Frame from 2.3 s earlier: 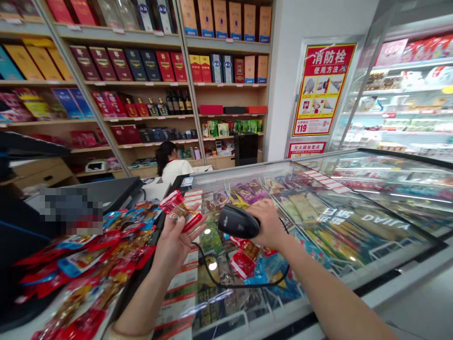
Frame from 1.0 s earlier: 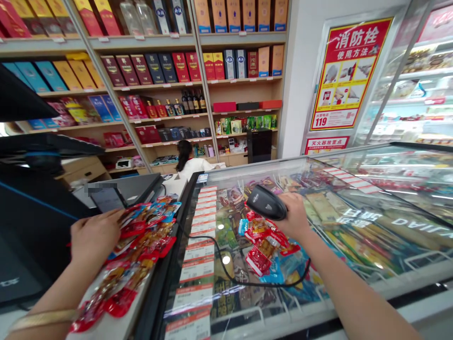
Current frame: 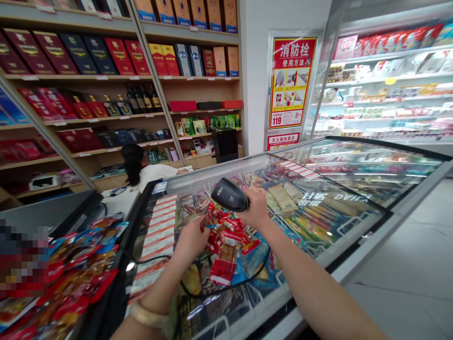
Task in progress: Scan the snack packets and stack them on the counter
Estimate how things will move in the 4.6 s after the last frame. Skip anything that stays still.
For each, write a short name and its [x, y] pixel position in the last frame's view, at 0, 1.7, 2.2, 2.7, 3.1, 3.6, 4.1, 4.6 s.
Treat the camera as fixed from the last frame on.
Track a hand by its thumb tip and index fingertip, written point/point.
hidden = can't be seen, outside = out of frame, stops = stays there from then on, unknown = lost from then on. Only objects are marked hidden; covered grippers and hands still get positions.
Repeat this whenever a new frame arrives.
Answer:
black barcode scanner: [230, 195] [226, 213] [236, 192] [232, 196] [222, 207] [212, 222] [219, 216] [226, 210]
red snack packet: [211, 221] [22, 263] hidden hidden hidden hidden hidden hidden
red snack packet: hidden hidden hidden [192, 201] [160, 216] [161, 220] [133, 220] outside
left hand: [206, 229]/[211, 221] [5, 269]/[13, 267] [192, 216]/[199, 204] [196, 206]/[198, 206] [167, 219]/[163, 218] [170, 220]/[167, 218] [141, 226]/[139, 223] outside
right hand: [231, 207]/[236, 198] [227, 222]/[228, 210] [238, 202]/[242, 197] [231, 206]/[237, 198] [221, 221]/[227, 210] [217, 234]/[218, 223] [217, 230]/[222, 218] [224, 221]/[229, 213]

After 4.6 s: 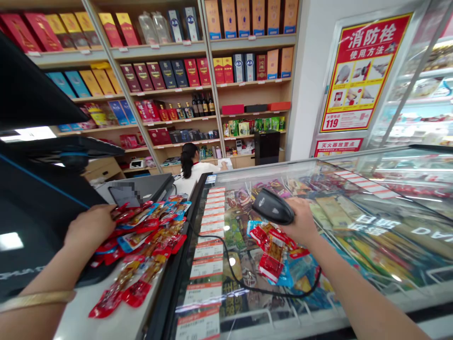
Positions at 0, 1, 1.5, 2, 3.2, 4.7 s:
black barcode scanner: [273, 207] [277, 196] [266, 210] [265, 211] [272, 199] [272, 207]
red snack packet: hidden [252, 218] [227, 197] [227, 199] [192, 226] [192, 226]
red snack packet: [273, 257] [273, 257] [273, 257] [273, 257] [260, 242] [171, 220]
left hand: [124, 208]/[116, 214] [248, 223]/[246, 216] [223, 203]/[221, 192] [224, 206]/[221, 197] [259, 245]/[251, 246] [168, 216]/[155, 215]
right hand: [271, 217]/[276, 211] [275, 207]/[281, 200] [272, 222]/[272, 212] [273, 222]/[271, 212] [277, 212]/[278, 202] [277, 217]/[276, 207]

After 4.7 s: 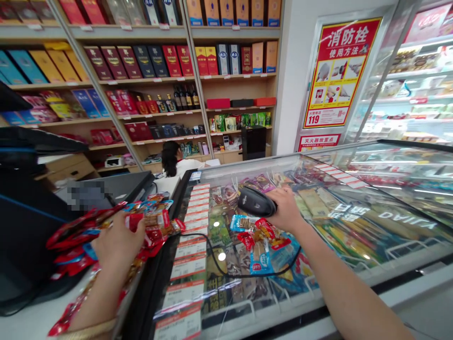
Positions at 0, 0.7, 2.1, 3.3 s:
black barcode scanner: [256, 202] [258, 195] [248, 213] [264, 187]
red snack packet: hidden [248, 235] [216, 210] [178, 215]
red snack packet: [268, 232] [268, 232] hidden [263, 221]
left hand: [145, 218]/[131, 218] [250, 239]/[246, 229] [203, 210]/[205, 210] [257, 217]/[257, 216]
right hand: [261, 212]/[260, 202] [262, 206]/[263, 196] [258, 219]/[254, 210] [268, 199]/[271, 191]

